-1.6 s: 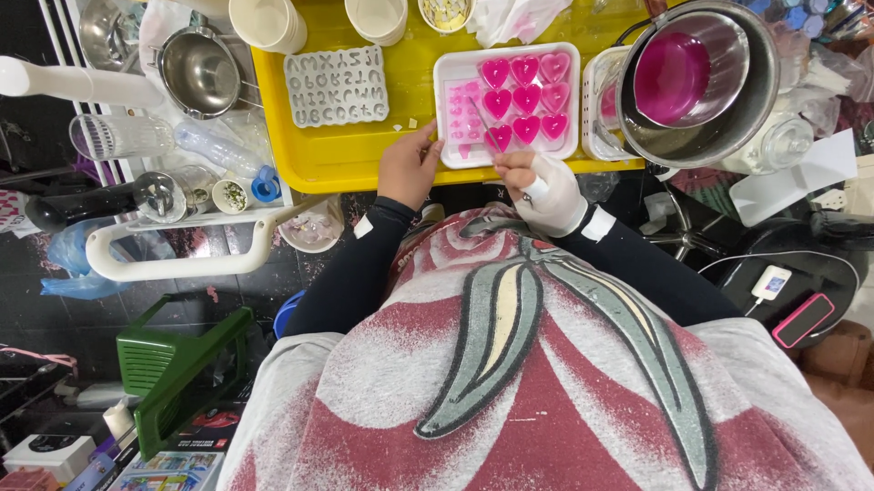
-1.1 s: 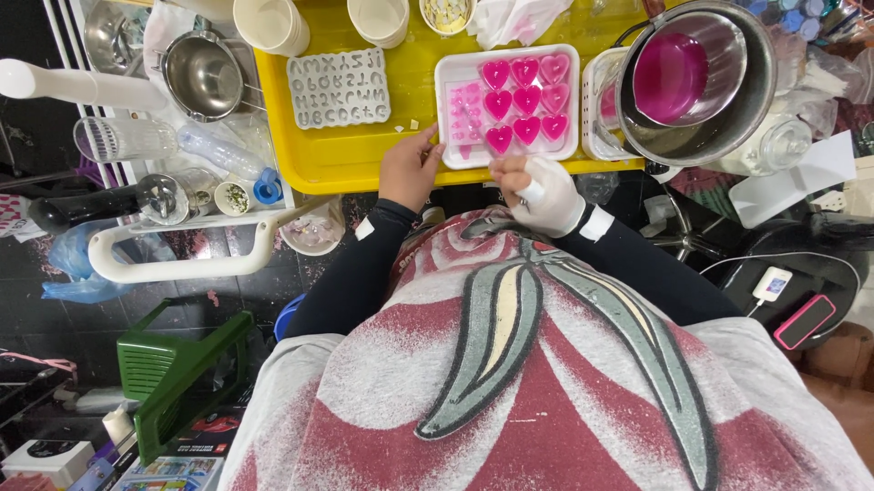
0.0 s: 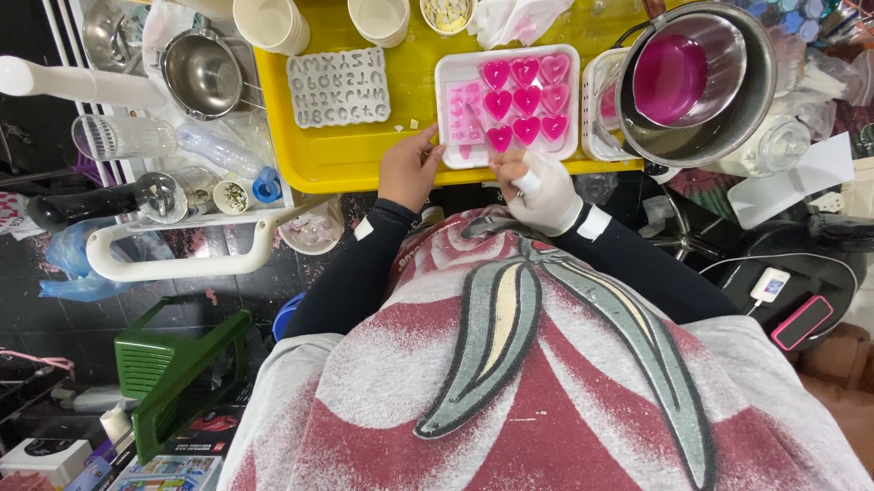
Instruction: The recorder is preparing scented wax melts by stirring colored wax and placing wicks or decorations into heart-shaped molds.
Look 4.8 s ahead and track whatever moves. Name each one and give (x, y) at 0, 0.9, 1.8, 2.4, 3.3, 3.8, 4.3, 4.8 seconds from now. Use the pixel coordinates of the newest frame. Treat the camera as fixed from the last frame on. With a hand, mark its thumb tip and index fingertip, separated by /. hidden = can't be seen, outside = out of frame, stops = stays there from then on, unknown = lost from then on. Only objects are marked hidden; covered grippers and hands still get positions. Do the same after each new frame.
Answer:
small steel saucepan with wooden handle: (688, 70) (688, 70) (673, 85) (661, 87) (661, 87) (664, 81) (669, 81) (674, 92)
long thin metal stirring spoon: (489, 140) (511, 155) (762, 145) (706, 147) (703, 136) (718, 137) (695, 170) (730, 140)
left hand: (442, 150)/(437, 126) (440, 145)/(434, 123) (630, 14)/outside (601, 27)/(605, 6) (601, 25)/(613, 8) (591, 28)/(604, 4) (591, 32)/(598, 6) (398, 94)/(396, 82)
right hand: (503, 178)/(504, 180) (522, 176)/(533, 186) (841, 163)/(851, 172) (723, 162)/(752, 162) (705, 146)/(709, 140) (754, 161)/(748, 152) (725, 177)/(709, 164) (763, 175)/(748, 163)

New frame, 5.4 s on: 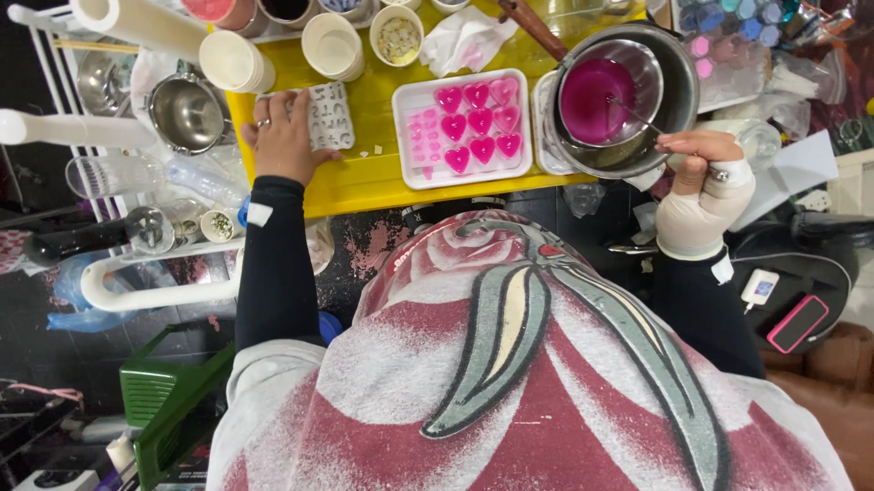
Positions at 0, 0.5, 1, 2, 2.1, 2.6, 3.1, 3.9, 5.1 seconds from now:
small steel saucepan with wooden handle: (610, 93) (610, 93) (610, 93) (610, 93) (610, 93) (610, 93) (610, 93) (596, 95) (638, 105)
long thin metal stirring spoon: (662, 134) (669, 131) (676, 128) (659, 147) (651, 140) (631, 173) (677, 142) (665, 140) (737, 139)
white silicone alphabet mold: (309, 119) (312, 120) (317, 135) (342, 141) (343, 136) (332, 132) (361, 143) stops
left hand: (338, 161)/(304, 91) (343, 161)/(303, 88) (326, 113)/(314, 113) (355, 122)/(341, 108) (356, 119)/(340, 103) (353, 134)/(319, 97) (366, 99)/(362, 86) (525, 63)/(511, 35) (553, 129)/(527, 133)
right hand: (688, 159)/(679, 151) (694, 155)/(686, 151) (701, 154)/(690, 146) (705, 176)/(692, 154) (679, 169)/(664, 157) (651, 181)/(643, 174) (712, 172)/(693, 162) (695, 174)/(673, 162) (820, 188)/(779, 167)

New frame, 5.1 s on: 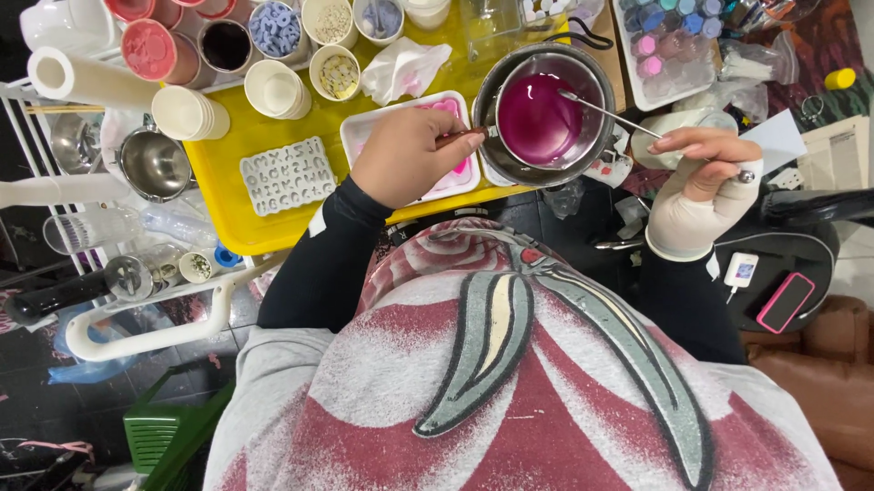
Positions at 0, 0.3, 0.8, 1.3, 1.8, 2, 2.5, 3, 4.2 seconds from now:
small steel saucepan with wooden handle: (549, 112) (547, 112) (523, 106) (491, 113) (396, 134) (358, 148) (331, 146) (332, 136) (333, 126)
long thin metal stirring spoon: (649, 132) (642, 134) (616, 133) (583, 125) (492, 142) (447, 156) (414, 157) (413, 150) (414, 150)
left hand: (480, 141)/(460, 146) (475, 140)/(456, 143) (453, 135)/(443, 131) (428, 146)/(418, 143) (349, 177)/(344, 171) (316, 193)/(312, 188) (299, 192)/(295, 187) (302, 183)/(297, 174) (304, 178)/(294, 167)
right hand: (724, 171)/(692, 154) (716, 174)/(692, 153) (691, 171)/(665, 149) (648, 160)/(627, 146) (550, 161)/(536, 158) (492, 169)/(482, 171) (450, 164)/(443, 173) (449, 160)/(443, 168) (446, 167)/(442, 174)

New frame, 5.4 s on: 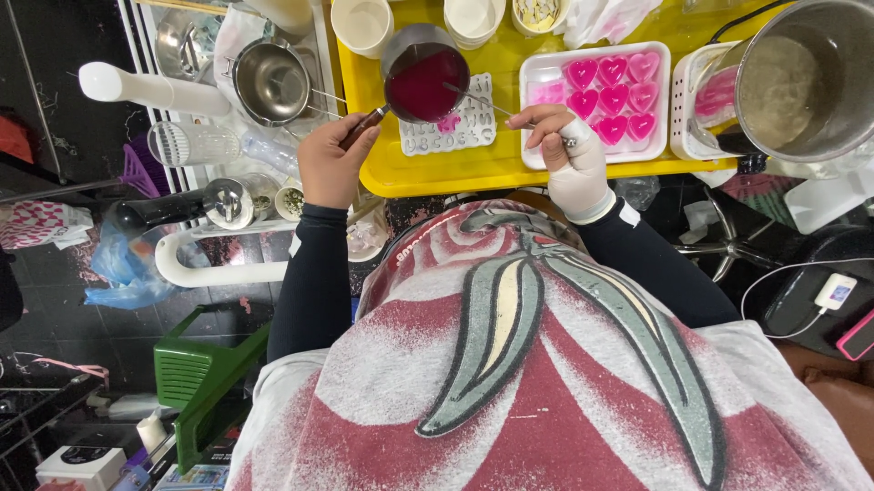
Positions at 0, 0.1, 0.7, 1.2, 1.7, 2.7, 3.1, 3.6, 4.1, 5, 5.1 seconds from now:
small steel saucepan with wooden handle: (425, 74) (424, 71) (414, 72) (413, 72) (415, 72) (413, 71) (411, 71) (409, 75) (400, 96) (391, 113) (391, 112)
long thin metal stirring spoon: (507, 113) (507, 112) (525, 119) (516, 133) (503, 135) (525, 133) (525, 135) (534, 132) (519, 145) (537, 96) (538, 91)
left hand: (374, 131)/(365, 117) (373, 130)/(363, 116) (365, 131)/(354, 116) (363, 129)/(353, 115) (364, 131)/(352, 116) (363, 130)/(351, 115) (361, 130)/(349, 114) (358, 128)/(353, 123) (344, 152)/(346, 155) (342, 169)/(344, 170) (343, 168)/(345, 169)
right hand: (546, 138)/(533, 144) (546, 137)/(533, 143) (573, 138)/(560, 138) (553, 143)/(543, 149) (533, 145)/(524, 152) (565, 141)/(555, 145) (567, 141)/(557, 146) (576, 138)/(565, 143) (555, 155)/(547, 155) (580, 100)/(575, 97) (583, 96)/(576, 93)

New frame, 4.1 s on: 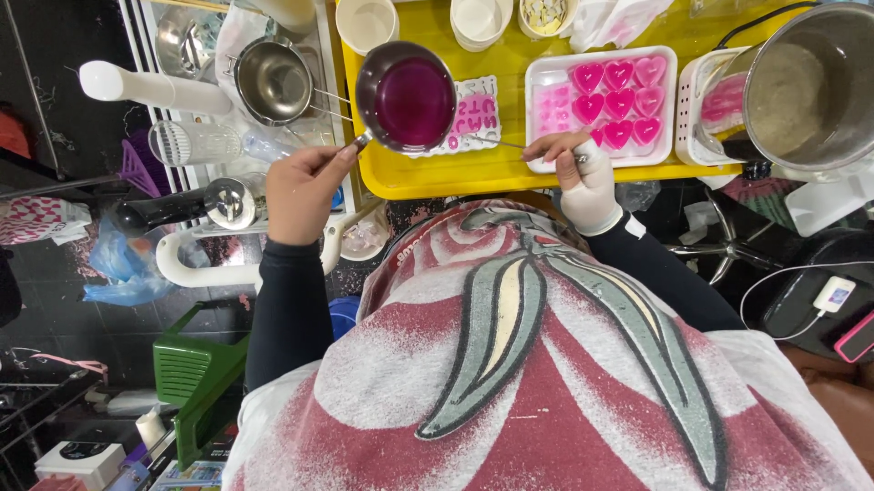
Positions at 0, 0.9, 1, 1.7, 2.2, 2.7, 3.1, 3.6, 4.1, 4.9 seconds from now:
small steel saucepan with wooden handle: (406, 97) (396, 113) (396, 112) (406, 111) stops
long thin metal stirring spoon: (523, 147) (542, 98) (543, 94) (547, 104) (548, 95) (537, 108) (543, 92) (553, 93) (553, 87) (547, 92)
left hand: (349, 151)/(351, 154) (347, 168)/(348, 170) (348, 167)/(349, 168) (355, 168)/(354, 170) stops
right hand: (559, 157)/(551, 158) (585, 103)/(580, 100) (588, 99)/(581, 96) (589, 107)/(584, 104) (591, 97)/(586, 96) (574, 107)/(569, 110) (582, 94)/(578, 96) (597, 97)/(591, 98) (598, 98)/(589, 94) (590, 104)/(583, 98)

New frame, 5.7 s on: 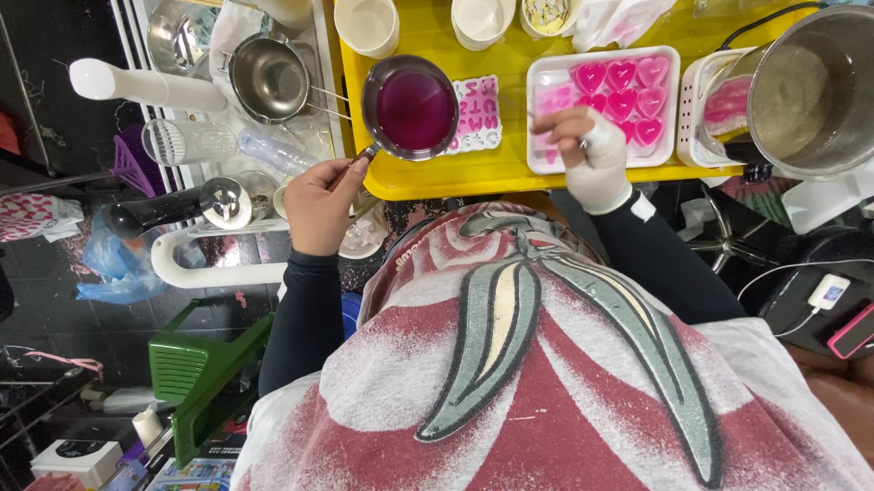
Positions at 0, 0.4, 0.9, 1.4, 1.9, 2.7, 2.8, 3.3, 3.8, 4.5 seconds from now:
long thin metal stirring spoon: (539, 124) (541, 141) (531, 163) (540, 146) (534, 154) (524, 170) (523, 161) (518, 162) (517, 159) (524, 174)
right hand: (555, 135)/(556, 143) (558, 159)/(558, 165) (542, 186)/(547, 185) (547, 174)/(547, 170) (539, 185)/(545, 182) (524, 205)/(530, 196) (526, 196)/(532, 190) (520, 194)/(524, 188) (525, 187)/(527, 184) (535, 202)/(539, 199)

